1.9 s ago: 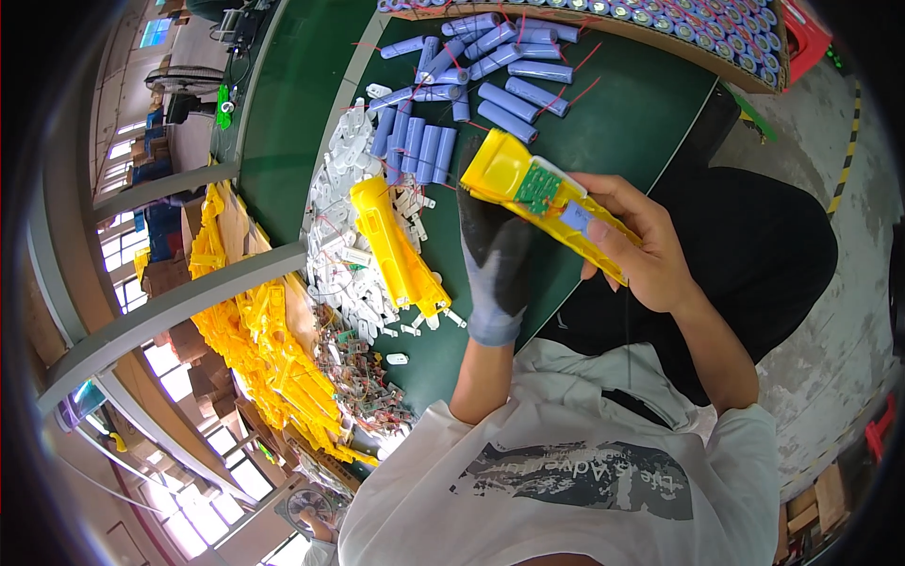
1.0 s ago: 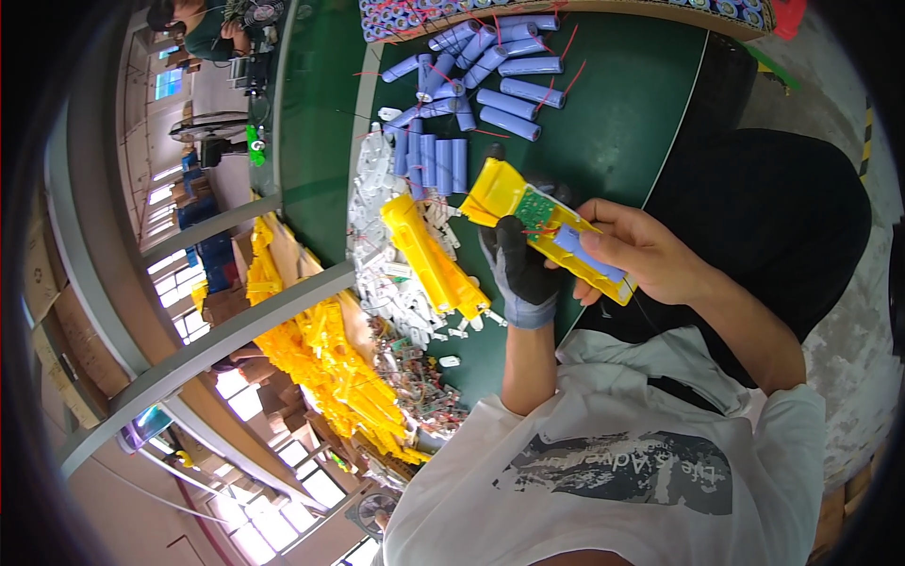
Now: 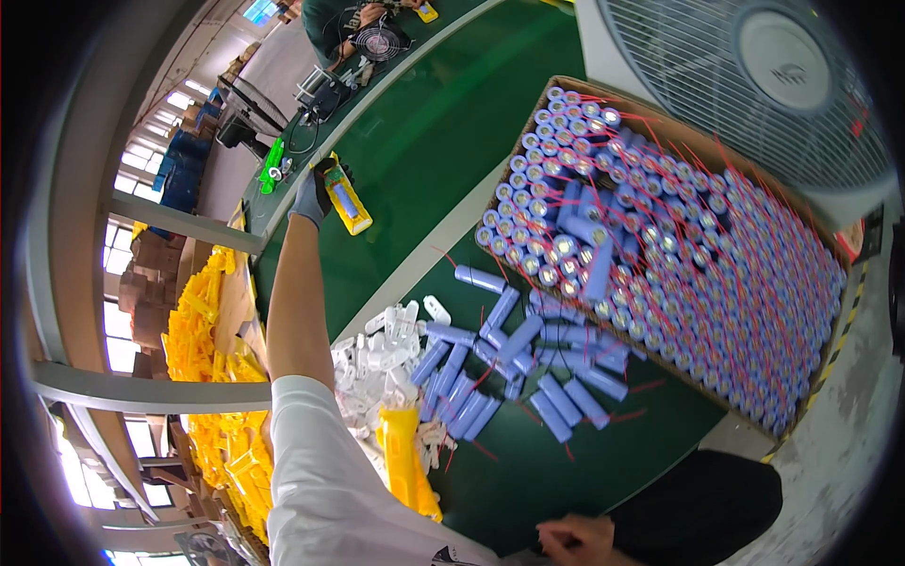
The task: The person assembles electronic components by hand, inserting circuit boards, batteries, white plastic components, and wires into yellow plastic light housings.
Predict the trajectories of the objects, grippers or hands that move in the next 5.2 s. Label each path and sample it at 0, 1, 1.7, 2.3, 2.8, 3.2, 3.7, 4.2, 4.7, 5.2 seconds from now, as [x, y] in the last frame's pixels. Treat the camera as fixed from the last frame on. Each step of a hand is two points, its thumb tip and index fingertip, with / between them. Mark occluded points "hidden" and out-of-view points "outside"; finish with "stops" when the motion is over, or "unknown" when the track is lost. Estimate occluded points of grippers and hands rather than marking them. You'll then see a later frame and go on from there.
yellow light housing with battery and circuit board: [344, 197] [370, 151] stops
yellow plastic light housing: hidden hidden hidden [240, 490] [478, 550] [452, 524] [418, 524] [376, 509] [365, 529] [385, 551]
green circuit board with wires and white light module: hidden hidden hidden hidden hidden hidden [367, 421] outside [556, 528] [539, 517]
left hand: [315, 158]/[321, 157] [351, 262]/[336, 257] [262, 419]/[240, 393] [265, 500]/[231, 481] outside/[484, 534] [419, 534]/[467, 529] [414, 546]/[436, 514] [410, 538]/[386, 497] [415, 540]/[373, 507] [412, 518]/[369, 495]
right hand: [543, 537]/[540, 529] [560, 499]/[558, 495] [539, 524]/[536, 520] [524, 535]/[522, 511] [508, 524]/[503, 499] [385, 461]/[375, 433] [375, 438]/[361, 406] [450, 541]/[455, 501] [464, 535]/[462, 525] [457, 527]/[434, 505]

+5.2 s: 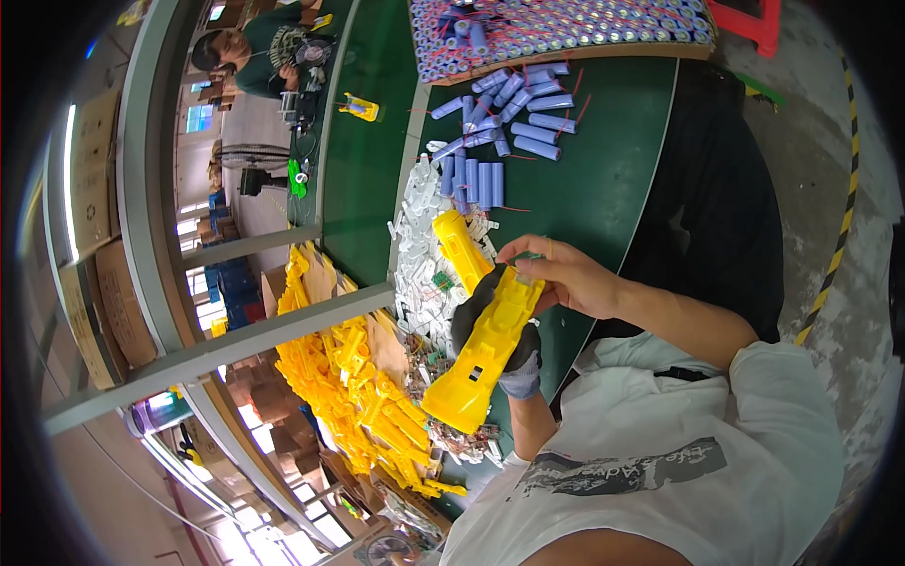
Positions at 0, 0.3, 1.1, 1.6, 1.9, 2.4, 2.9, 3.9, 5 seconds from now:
yellow plastic light housing: [485, 350] [495, 332] [515, 355] [373, 331] [428, 311] [531, 257] [611, 253] [605, 254] [606, 274]
green circuit board with wires and white light module: [580, 219] [574, 223] [611, 235] [565, 272] [637, 243] [654, 268] [626, 264] [599, 243] [586, 258]
left hand: [505, 316]/[457, 305] [512, 307]/[468, 284] [487, 351]/[418, 299] [373, 318]/[351, 270] [421, 313]/[405, 242] [557, 296]/[537, 226] [620, 269]/[617, 246] [576, 251]/[594, 222] [586, 293]/[581, 266]
right hand: [519, 266]/[499, 265] [546, 243]/[511, 233] [598, 294]/[548, 236] [594, 331]/[575, 233] [629, 287]/[612, 218] [647, 243]/[662, 292] [623, 235]/[644, 272] [604, 237]/[610, 228] [601, 250]/[615, 261]

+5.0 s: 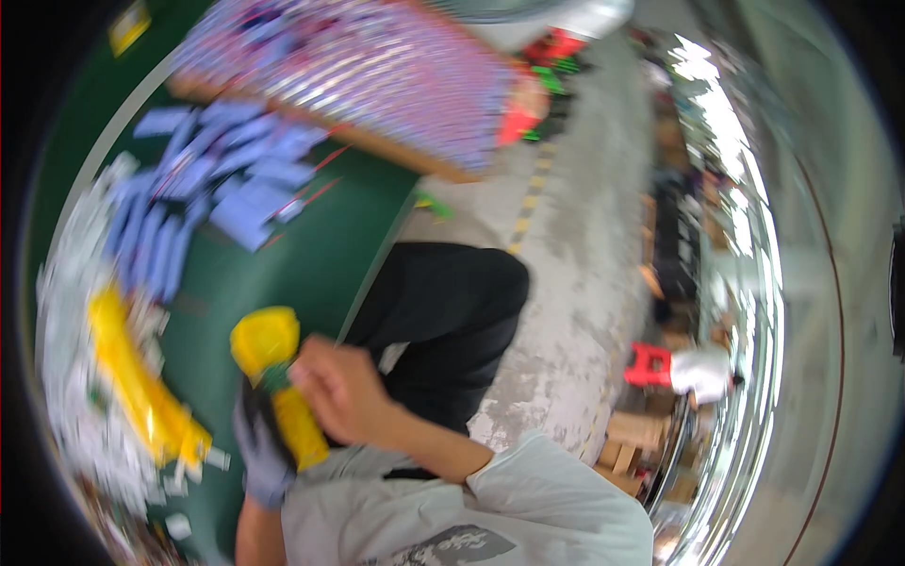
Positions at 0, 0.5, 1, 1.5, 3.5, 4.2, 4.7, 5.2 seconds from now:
yellow plastic light housing: [280, 385] [269, 380] [312, 372] [301, 376] [270, 357] [300, 376] [276, 376] [275, 369]
green circuit board with wires and white light module: [277, 376] [274, 371] [308, 364] [301, 360] [238, 357] hidden hidden hidden
blue cylindrical battery with wires: [238, 226] [238, 226] [238, 226] [238, 226] [238, 226] [238, 226] [246, 222] [313, 355]
left hand: [262, 409]/[248, 374] [248, 395]/[236, 358] [280, 387]/[273, 349] [261, 371]/[287, 331] [295, 432]/[259, 385] [294, 400]/[286, 389] [281, 395]/[267, 386] [284, 395]/[269, 379]
right hand: [296, 368]/[311, 379] [293, 365]/[306, 374] [320, 358]/[333, 372] [315, 356]/[331, 373] [322, 380]/[309, 325] [345, 379]/[311, 344] [264, 238]/[275, 215] [336, 354]/[329, 277]

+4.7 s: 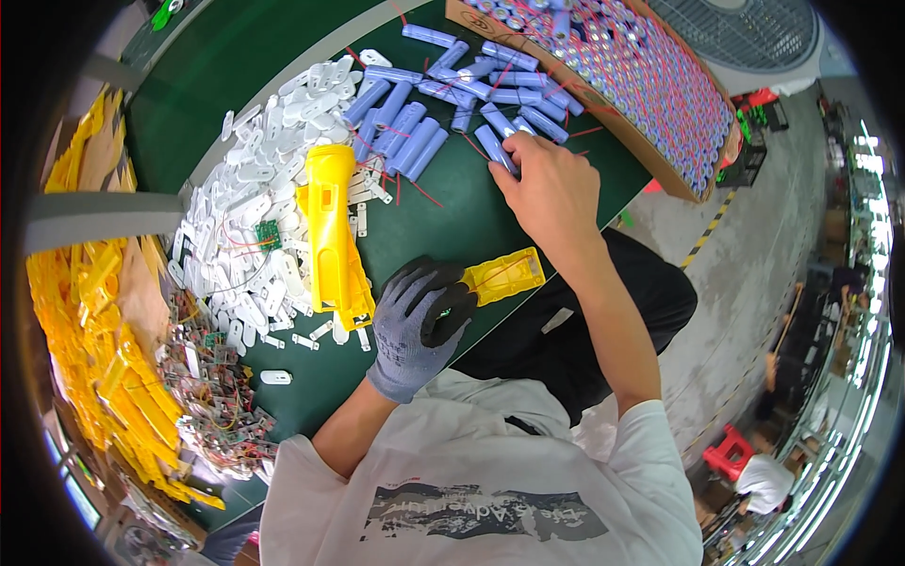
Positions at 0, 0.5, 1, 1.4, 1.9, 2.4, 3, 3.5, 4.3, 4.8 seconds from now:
blue cylindrical battery with wires: [495, 150] [531, 276] [501, 282] [504, 280] [490, 281] [488, 280] [503, 276] stops
small white plastic strip: [304, 341] [304, 341] [304, 341] [304, 341] [304, 341] [304, 341] [304, 341] [311, 344] [302, 350] [317, 386]
left hand: [463, 304]/[460, 290] [465, 306]/[465, 284] [463, 312]/[467, 286] [464, 318]/[465, 287] [467, 318]/[466, 282] [476, 318]/[467, 281] [500, 310]/[492, 280] [486, 316]/[479, 287] [476, 313]/[470, 284] [497, 305]/[490, 283]
right hand: [501, 170]/[516, 156] [538, 287]/[559, 222] [510, 292]/[503, 267] [507, 301]/[505, 267] [499, 298]/[490, 273] [504, 300]/[494, 267] [358, 355]/[347, 348] [349, 331]/[348, 334] [326, 348]/[315, 335] [358, 380]/[343, 366]

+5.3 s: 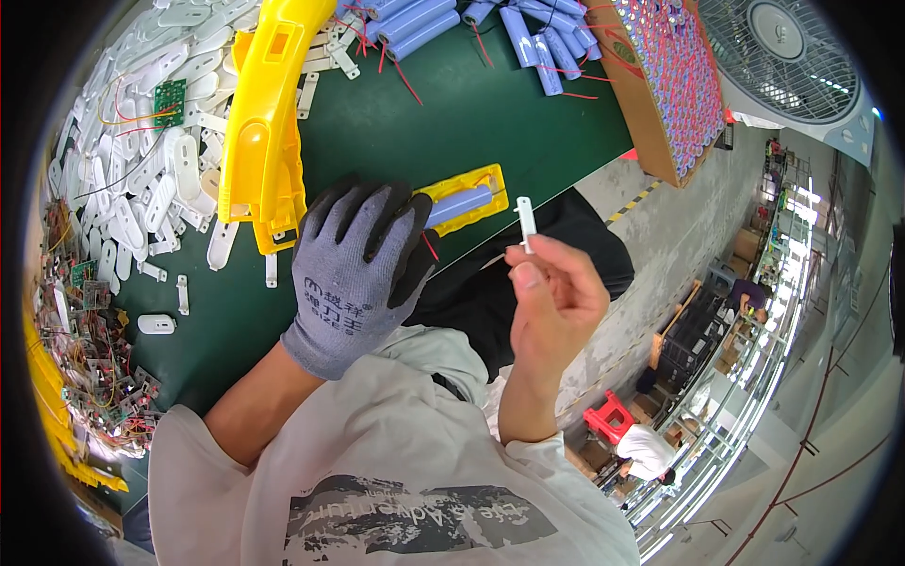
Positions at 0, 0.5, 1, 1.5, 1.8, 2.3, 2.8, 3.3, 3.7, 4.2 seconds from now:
yellow plastic light housing: [421, 212] [420, 211] [421, 214] [422, 213] [419, 214] [426, 215] [445, 220] [480, 170] [403, 176] [415, 177]
green circuit board with wires and white light module: hidden hidden hidden hidden hidden hidden hidden [481, 157] [402, 158] [422, 182]
blue cylindrical battery with wires: [458, 205] [457, 206] [458, 207] [460, 204] [458, 204] [464, 203] [483, 212] [520, 202] [414, 221] [415, 235]
small white plastic strip: [526, 224] [510, 189] [509, 212] [497, 182] [494, 178] [497, 178] hidden hidden hidden hidden
left hand: [409, 248]/[423, 204] [398, 242]/[416, 204] [399, 247]/[419, 205] [403, 252]/[422, 202] [401, 255]/[419, 203] [411, 260]/[427, 206] [436, 263]/[445, 213] [451, 288]/[464, 246] [443, 238]/[398, 128] [441, 243]/[441, 162]
right hand: [521, 269]/[535, 239] [511, 217]/[514, 202] [517, 240]/[523, 224] [505, 209]/[510, 195] [503, 204]/[509, 190] [504, 205]/[512, 192] [496, 222]/[515, 204] [497, 236]/[532, 232] [422, 283]/[446, 281] outside

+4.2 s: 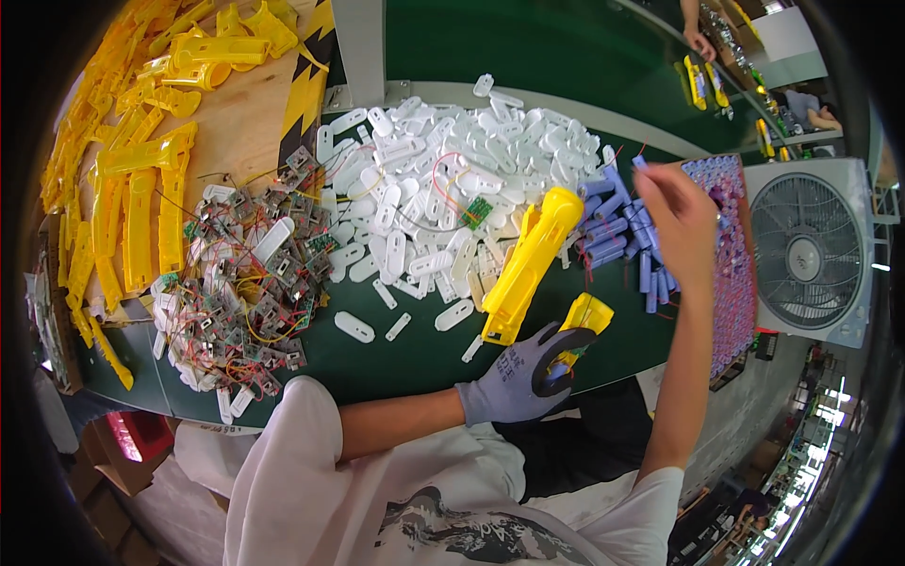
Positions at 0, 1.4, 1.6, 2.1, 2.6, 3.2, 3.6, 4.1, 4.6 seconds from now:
yellow plastic light housing: [573, 340] [569, 351] [562, 348] [563, 356] [557, 356] [557, 364] [553, 358] stops
green circuit board with wires and white light module: [575, 344] [575, 351] [569, 350] [570, 349] [562, 350] [565, 357] [559, 349] [551, 352] [550, 357]
blue cylindrical battery with wires: [559, 372] [553, 375] hidden hidden hidden hidden hidden [531, 405] hidden
white oval plastic cover: hidden hidden hidden hidden hidden [593, 155] [630, 281] [573, 387] [565, 366]
left hand: [568, 383]/[593, 338] [562, 378]/[585, 323] [558, 376]/[581, 325] [566, 374]/[580, 318] [561, 359]/[577, 322] [558, 377]/[577, 334] [558, 364]/[577, 324] [547, 363]/[565, 323] [550, 364]/[561, 337]
right hand: [644, 192]/[643, 180] [637, 188]/[639, 169] [627, 166]/[629, 148] [599, 157]/[593, 135] [592, 194]/[591, 178] [595, 172]/[609, 167] [621, 286]/[620, 290] [557, 387]/[560, 385] [544, 378]/[572, 348]

